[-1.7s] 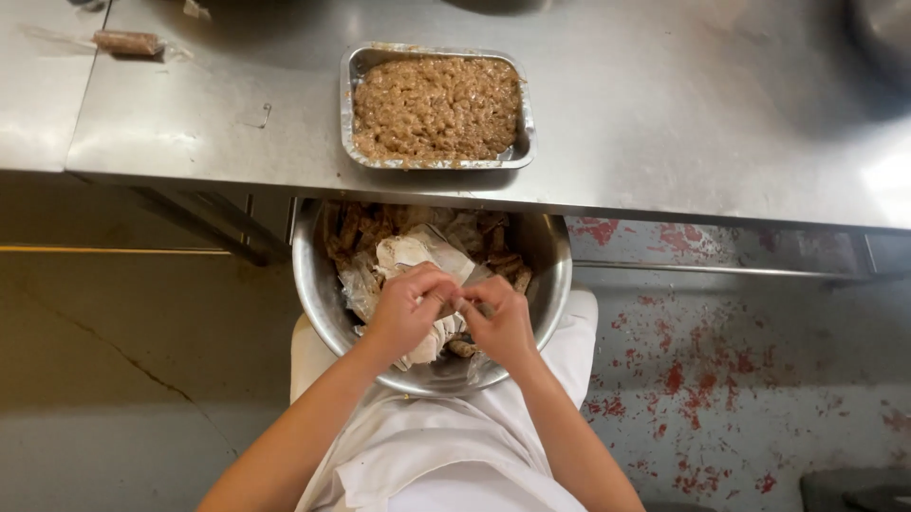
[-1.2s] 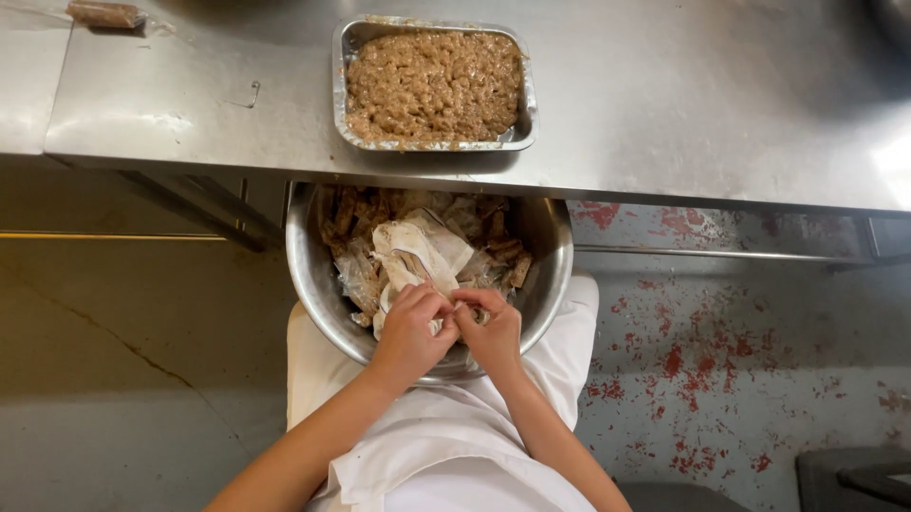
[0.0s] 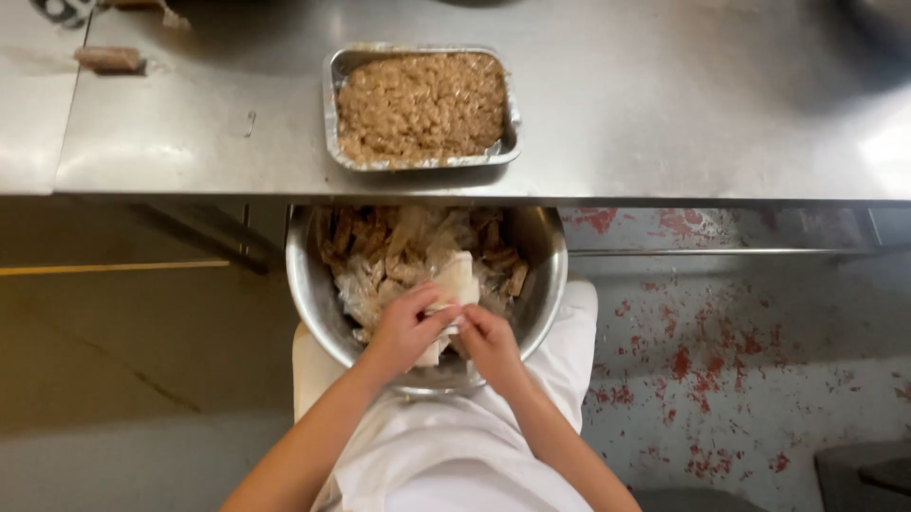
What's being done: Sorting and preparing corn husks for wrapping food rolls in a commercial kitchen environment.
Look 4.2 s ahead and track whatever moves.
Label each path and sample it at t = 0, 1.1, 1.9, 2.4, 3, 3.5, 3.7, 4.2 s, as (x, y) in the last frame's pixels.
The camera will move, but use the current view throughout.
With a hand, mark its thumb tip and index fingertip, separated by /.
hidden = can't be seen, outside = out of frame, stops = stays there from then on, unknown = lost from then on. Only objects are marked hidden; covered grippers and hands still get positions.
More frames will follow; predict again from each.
white cloth with dark stripe: (450, 296) (389, 270) stops
open safety pin: (251, 124) (251, 124) (251, 124) (251, 124) (251, 124) (251, 124) (270, 148) hidden
plastic-wrapped brown roll: hidden (502, 242) (450, 314) (451, 301) (450, 297) (442, 321) (450, 316) (457, 308)
left hand: (459, 307)/(455, 306) (449, 282)/(460, 255) (429, 218)/(444, 243) (417, 249)/(423, 238) (443, 286)/(463, 297) (256, 156)/(229, 127) (281, 176)/(263, 161) (448, 284)/(449, 281)
right hand: (457, 320)/(450, 324) (502, 244)/(502, 238) (461, 288)/(447, 297) (454, 293)/(442, 309) (446, 309)/(427, 289) (444, 324)/(434, 334) (454, 313)/(447, 321) (478, 279)/(471, 279)

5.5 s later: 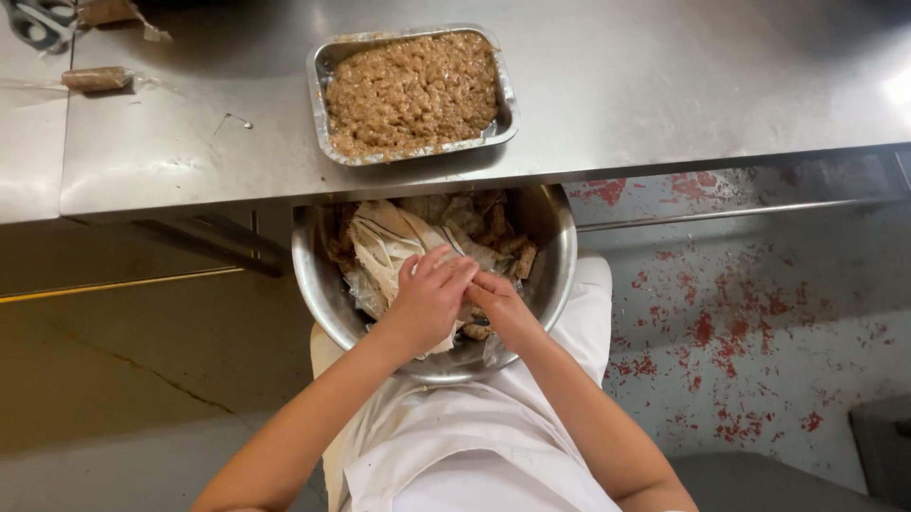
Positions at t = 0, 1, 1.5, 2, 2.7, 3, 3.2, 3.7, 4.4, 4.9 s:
white cloth with dark stripe: (390, 253) (390, 253) (390, 253) (390, 253) (390, 253) (416, 272) (441, 282) (424, 288) (364, 280) (364, 280)
plastic-wrapped brown roll: (468, 299) (460, 294) (445, 284) (451, 306) (469, 288) (470, 289) (451, 294) (444, 292) hidden hidden
left hand: (461, 289)/(474, 270) (451, 278)/(461, 291) (449, 286)/(441, 255) (444, 306)/(440, 308) (466, 262)/(465, 254) (460, 278)/(457, 268) (446, 288)/(448, 286) (401, 251)/(399, 229) (424, 260)/(425, 237) (473, 231)/(485, 245)
right hand: (464, 282)/(451, 286) (450, 289)/(457, 291) (452, 290)/(452, 285) (456, 304)/(458, 292) (474, 285)/(463, 288) (483, 290)/(474, 293) (451, 298)/(452, 311) (446, 290)/(439, 297) (483, 221)/(479, 221) (474, 257)/(461, 251)

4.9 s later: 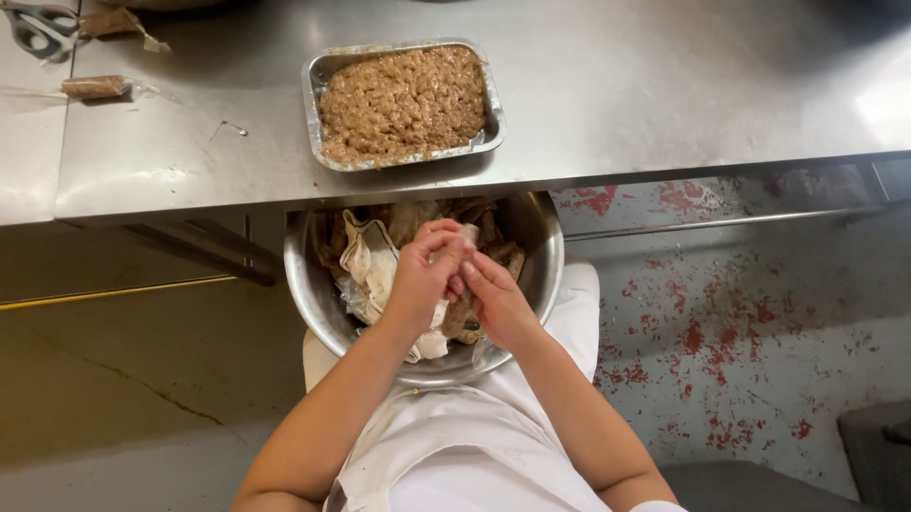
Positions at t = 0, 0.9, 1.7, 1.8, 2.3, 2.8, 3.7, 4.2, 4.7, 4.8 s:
open safety pin: (231, 128) (231, 128) (231, 128) (231, 128) (231, 128) (232, 129) hidden hidden (270, 155) (270, 155)
plastic-wrapped brown roll: (461, 292) (465, 308) (588, 273) (553, 270) (439, 309) (405, 323) (444, 283) (447, 291) (450, 294) (453, 302)
left hand: (461, 235)/(473, 248) (451, 296)/(465, 271) (456, 171)/(460, 125) (485, 234)/(484, 189) (415, 265)/(425, 283) (217, 123)/(206, 118) (398, 248)/(409, 247) (425, 266)/(443, 262) (451, 291)/(448, 283) (450, 296)/(452, 292)
right hand: (462, 260)/(450, 255) (450, 292)/(444, 304) (590, 272)/(575, 283) (551, 267)/(549, 275) (443, 271)/(442, 280) (420, 304)/(420, 306) (471, 267)/(467, 266) (468, 271)/(464, 274) (458, 289)/(457, 286) (457, 294)/(453, 293)

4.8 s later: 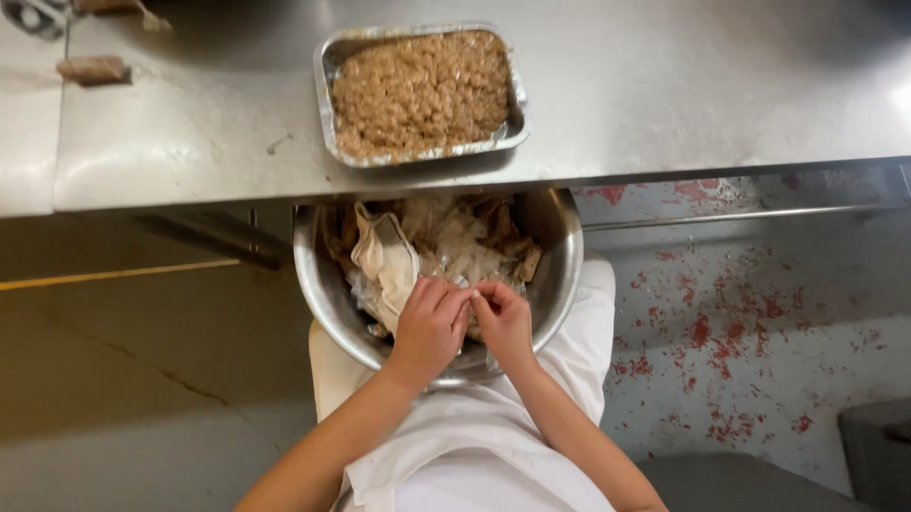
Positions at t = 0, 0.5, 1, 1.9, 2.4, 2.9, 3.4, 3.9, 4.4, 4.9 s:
white cloth with dark stripe: (389, 267) (389, 267) (389, 267) (435, 279) (404, 300) stops
plastic-wrapped brown roll: (471, 304) (462, 306) (467, 325) (454, 314) (444, 298) hidden hidden hidden hidden hidden
plastic-wrapped brown roll: hidden hidden hidden hidden hidden (485, 289) (471, 313) (467, 292) (459, 310) (484, 299)
left hand: (470, 299)/(472, 295) (457, 310)/(455, 307) (458, 327)/(464, 326) (453, 314)/(455, 331) (460, 318)/(447, 261) (431, 232)/(440, 203) (445, 224)/(464, 249) (473, 259)/(487, 271) (410, 242)/(425, 252) (471, 291)/(466, 285)
right hand: (475, 295)/(471, 293) (465, 302)/(474, 293) (463, 320)/(456, 318) (449, 330)/(451, 338) (466, 285)/(455, 268) (487, 284)/(478, 286) (470, 280)/(453, 281) (463, 283)/(448, 280) (461, 285)/(457, 307) (490, 288)/(486, 300)

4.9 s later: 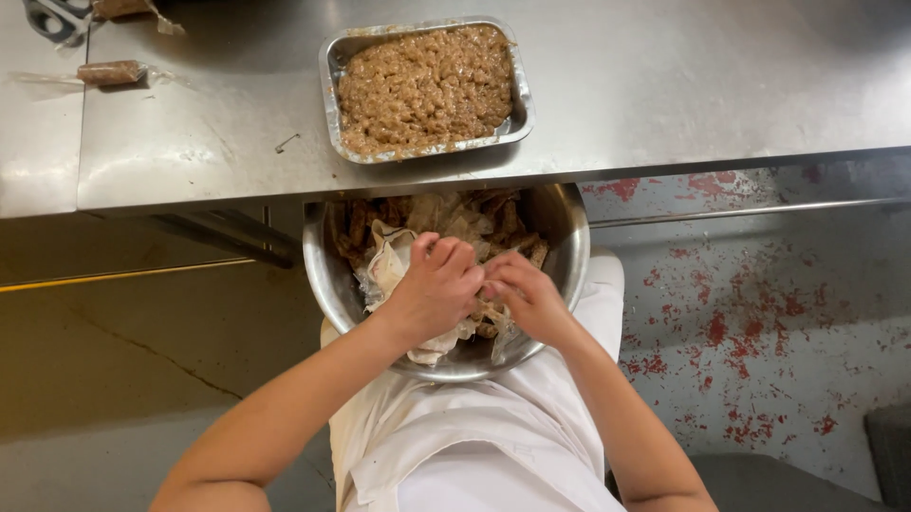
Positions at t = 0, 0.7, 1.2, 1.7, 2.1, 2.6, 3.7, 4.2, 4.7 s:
plastic-wrapped brown roll: (484, 296) (489, 300) (450, 312) (458, 307) (464, 296) (465, 298) (459, 303) (447, 310) (463, 313)
left hand: (471, 288)/(466, 282) (489, 278)/(494, 296) (400, 216)/(407, 219) (307, 169)/(315, 170) (353, 184)/(329, 164) (462, 276)/(462, 266) (416, 314)/(415, 302) (440, 305)/(444, 304) (457, 320)/(455, 318)
right hand: (490, 285)/(486, 297) (478, 270)/(479, 271) (467, 289)/(463, 288) (475, 293)/(472, 294) (478, 284)/(472, 286) (492, 279)/(486, 278) (477, 287)/(472, 290) (457, 300)/(455, 299) (468, 313)/(463, 302)

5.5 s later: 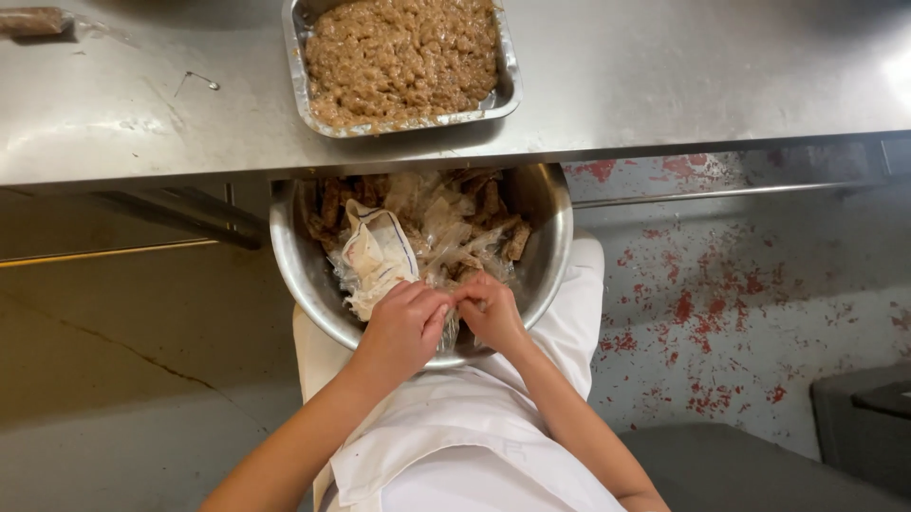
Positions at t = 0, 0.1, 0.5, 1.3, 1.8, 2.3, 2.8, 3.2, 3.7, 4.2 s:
white cloth with dark stripe: (379, 257) (379, 257) (379, 257) (404, 271) (403, 264) stops
plastic-wrapped brown roll: (453, 303) (449, 297) (448, 299) (440, 298) (449, 271) hidden hidden hidden hidden hidden
plastic-wrapped brown roll: hidden hidden hidden hidden hidden (476, 269) (479, 296) (476, 321) (474, 305) (628, 267)
left hand: (443, 307)/(450, 306) (440, 308)/(449, 293) (433, 304)/(441, 304) (439, 293)/(439, 297) (478, 291)/(455, 233) (432, 224)/(446, 196) (485, 211)/(498, 236) (435, 204)/(450, 214) (469, 290)/(465, 286) (487, 113)/(483, 59)
right hand: (462, 299)/(452, 301) (461, 300)/(450, 295) (463, 298)/(451, 285) (441, 303)/(432, 303) (458, 260)/(446, 248) (486, 252)/(481, 248) (483, 260)/(476, 254) (479, 292)/(467, 302) (475, 286)/(476, 290) (615, 254)/(604, 258)

